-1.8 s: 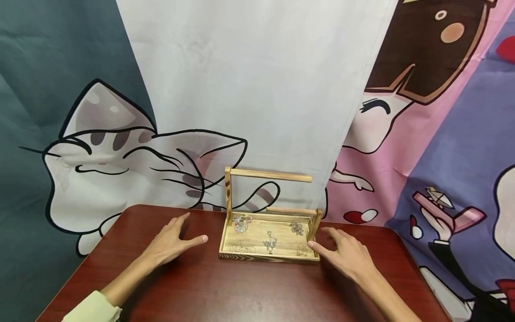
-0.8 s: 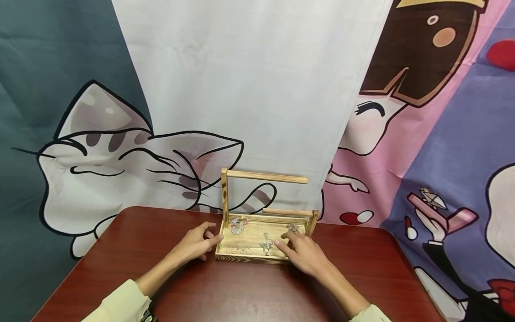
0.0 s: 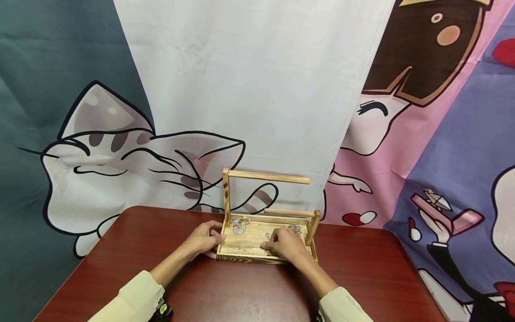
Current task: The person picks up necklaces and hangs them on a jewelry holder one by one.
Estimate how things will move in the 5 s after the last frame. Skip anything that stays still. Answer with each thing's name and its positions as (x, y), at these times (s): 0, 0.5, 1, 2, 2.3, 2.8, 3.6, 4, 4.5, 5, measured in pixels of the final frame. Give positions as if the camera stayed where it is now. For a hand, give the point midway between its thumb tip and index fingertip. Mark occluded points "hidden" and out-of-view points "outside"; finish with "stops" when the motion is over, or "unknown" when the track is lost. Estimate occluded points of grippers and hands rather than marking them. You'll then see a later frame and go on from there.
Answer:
silver chain necklace: (268, 242) (267, 242) (270, 244) (280, 237) (287, 234) (300, 218) (309, 196) (315, 182) (317, 177) (308, 183)
right hand: (266, 248) (267, 247) (271, 240) (286, 221) (291, 214) (300, 199) (313, 175) (319, 160) (322, 152) (312, 158)

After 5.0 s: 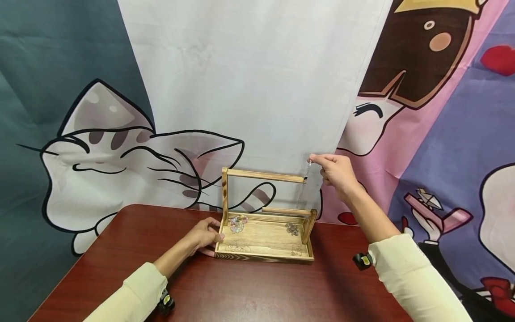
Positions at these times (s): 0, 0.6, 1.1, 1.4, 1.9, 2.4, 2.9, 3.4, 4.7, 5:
silver chain necklace: (305, 182) (289, 184) (275, 187) (266, 190) (251, 190) (239, 189) (233, 190) stops
right hand: (309, 158) (293, 160) (278, 163) (267, 167) (251, 170) (237, 171) (231, 177) (235, 185) (227, 225) (226, 226)

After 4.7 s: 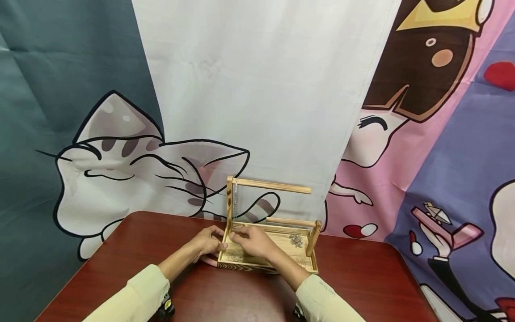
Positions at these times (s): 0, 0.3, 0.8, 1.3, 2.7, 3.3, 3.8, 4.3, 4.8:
pink and clear beaded necklace: (240, 230) (240, 230) (242, 232) (244, 233) (272, 242) (271, 246) stops
right hand: (231, 235) (230, 236) (229, 241) (231, 243) (261, 252) (276, 245) (277, 247) (279, 246) (278, 250)

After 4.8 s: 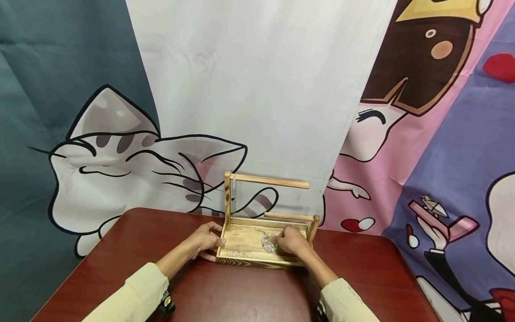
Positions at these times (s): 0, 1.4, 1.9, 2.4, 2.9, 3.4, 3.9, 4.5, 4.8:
pink and clear beaded necklace: (269, 242) (269, 243) (270, 241) (272, 235) (278, 232) (284, 219) (292, 209) (302, 189) (308, 181)
right hand: (276, 245) (276, 241) (273, 237) (277, 226) (286, 210) (293, 193) (302, 180) (316, 159) (325, 150)

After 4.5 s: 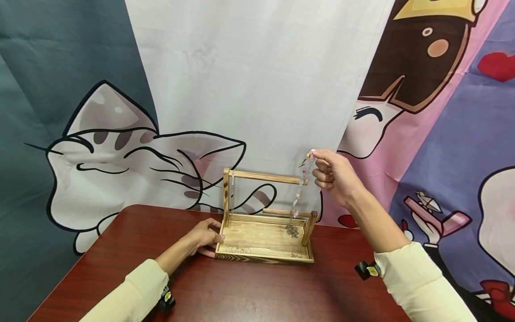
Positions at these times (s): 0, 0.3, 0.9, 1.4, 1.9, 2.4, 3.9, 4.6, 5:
pink and clear beaded necklace: (301, 185) (306, 177) (318, 169) (307, 176) (298, 179) (285, 183) (248, 195) (242, 197) (243, 199)
right hand: (314, 156) (323, 146) (330, 138) (319, 148) (307, 154) (293, 159) (247, 171) (242, 179) (246, 186)

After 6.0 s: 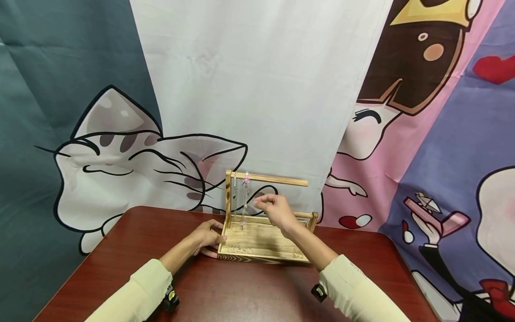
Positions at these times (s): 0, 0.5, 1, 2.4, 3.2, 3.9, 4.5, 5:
right hand: (253, 204) (251, 214) (246, 226) (237, 250) (243, 248) (252, 245) (248, 245) (247, 249)

